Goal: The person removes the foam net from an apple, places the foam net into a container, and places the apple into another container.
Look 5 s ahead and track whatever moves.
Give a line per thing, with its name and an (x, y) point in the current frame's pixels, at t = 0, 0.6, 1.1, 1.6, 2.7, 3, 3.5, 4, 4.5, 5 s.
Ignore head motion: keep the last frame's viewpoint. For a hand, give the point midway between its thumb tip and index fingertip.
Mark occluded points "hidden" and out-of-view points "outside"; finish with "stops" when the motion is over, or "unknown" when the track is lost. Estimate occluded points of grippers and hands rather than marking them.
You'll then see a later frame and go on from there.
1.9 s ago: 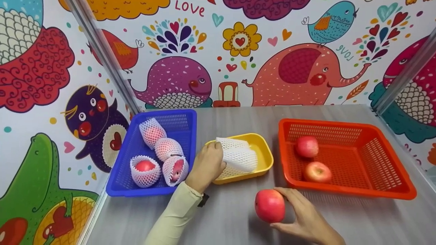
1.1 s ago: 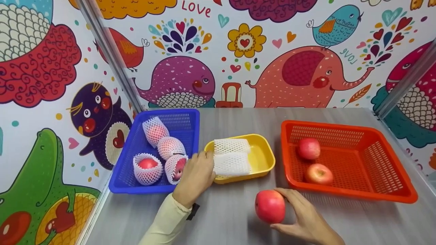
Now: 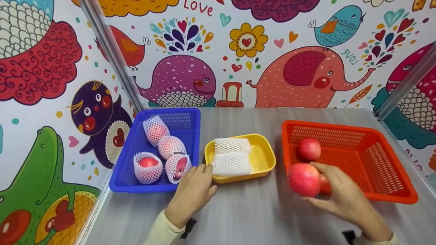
red apple: (305, 180) (336, 155) (334, 156) (333, 158) stops
left hand: (213, 181) (212, 183) (211, 187) (210, 188) (217, 187) (219, 188) (217, 185) (200, 161) (174, 147) (176, 149)
right hand: (305, 184) (339, 159) unknown

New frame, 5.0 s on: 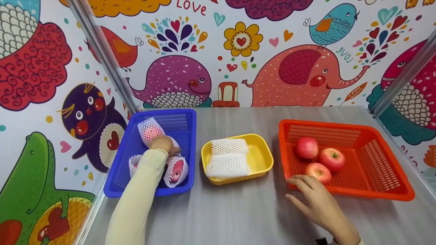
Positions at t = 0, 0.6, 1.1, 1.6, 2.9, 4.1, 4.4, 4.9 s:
red apple: (172, 146) (171, 144) (170, 140) (181, 141) (234, 198) (253, 208) (254, 207) (258, 206)
white foam net: (174, 145) (173, 143) (174, 137) (186, 139) (239, 197) (255, 210) stops
left hand: (172, 151) (171, 149) (171, 139) (183, 143) (234, 201) (250, 213) (249, 212) (242, 207)
right hand: (286, 192) (285, 192) (285, 193) (286, 194) (276, 203) (258, 210) stops

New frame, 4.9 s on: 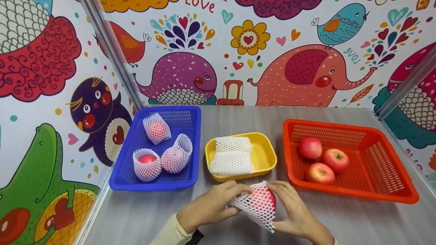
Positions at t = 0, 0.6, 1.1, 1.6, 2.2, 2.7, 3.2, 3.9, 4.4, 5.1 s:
red apple: (262, 201) (274, 200) (279, 202) (281, 203) (281, 204) (280, 203) (278, 202) (310, 180) (351, 174) (351, 170)
white foam net: (255, 205) (245, 190) (256, 150) (263, 159) (262, 160) (258, 157) stops
left hand: (245, 204) (235, 189) (247, 152) (253, 158) (250, 162) (239, 163) (227, 184) (218, 191) (216, 195) (216, 197)
right hand: (263, 207) (275, 204) (280, 207) (281, 208) (281, 208) (281, 208) (278, 207) (311, 184) (354, 178) (351, 178)

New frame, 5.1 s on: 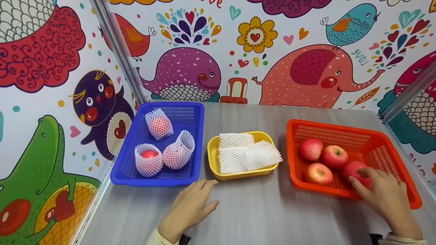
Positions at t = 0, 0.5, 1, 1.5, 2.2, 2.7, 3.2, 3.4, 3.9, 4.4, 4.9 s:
pinkish-red apple: (176, 156) (176, 156) (176, 156) (176, 156) (179, 155) (179, 156) (181, 156) (182, 152) (186, 147) (207, 166) (236, 194)
white foam net: (178, 152) (178, 152) (178, 152) (178, 152) (183, 150) (183, 151) (185, 155) (187, 150) (191, 146) (212, 167) (240, 195)
left hand: (217, 195) (218, 195) (218, 195) (213, 191) (179, 148) (176, 158) (178, 161) (181, 155) (186, 150) (209, 169) (236, 198)
right hand: (354, 181) (350, 182) (339, 184) (323, 190) (319, 194) (315, 195) (314, 197) (315, 196) (313, 197) stops

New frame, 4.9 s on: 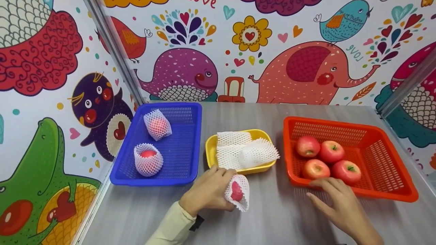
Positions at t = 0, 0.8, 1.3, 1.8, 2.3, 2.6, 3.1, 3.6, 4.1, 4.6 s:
pinkish-red apple: (234, 191) (235, 196) (237, 196) (240, 197) (240, 196) (243, 196) (244, 197) (250, 197) (257, 197) (261, 197)
white foam net: (238, 192) (237, 195) (236, 196) (237, 197) (237, 196) (238, 196) (239, 196) (240, 195) (233, 186) (228, 158)
left hand: (234, 195) (237, 199) (242, 202) (242, 201) (242, 199) (242, 198) (244, 200) (238, 198) (228, 186) (223, 162)
right hand: (308, 194) (288, 201) (272, 202) (261, 200) (255, 199) (257, 198) (252, 204) (256, 202) (260, 201) (265, 202)

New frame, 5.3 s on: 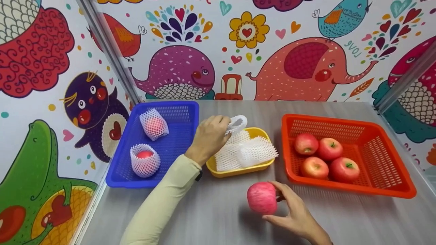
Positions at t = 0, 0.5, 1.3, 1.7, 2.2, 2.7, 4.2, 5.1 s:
pinkish-red apple: (262, 197) (264, 197) (264, 198) (263, 198) (264, 199) (263, 200) (359, 160) (356, 157)
white foam net: (236, 125) (239, 132) (235, 140) stops
left hand: (229, 131) (233, 133) (231, 160) (231, 161) (232, 173) (225, 180) (224, 188) (223, 190)
right hand: (266, 202) (268, 202) (268, 202) (268, 203) (268, 204) (267, 204) (363, 164) (361, 162)

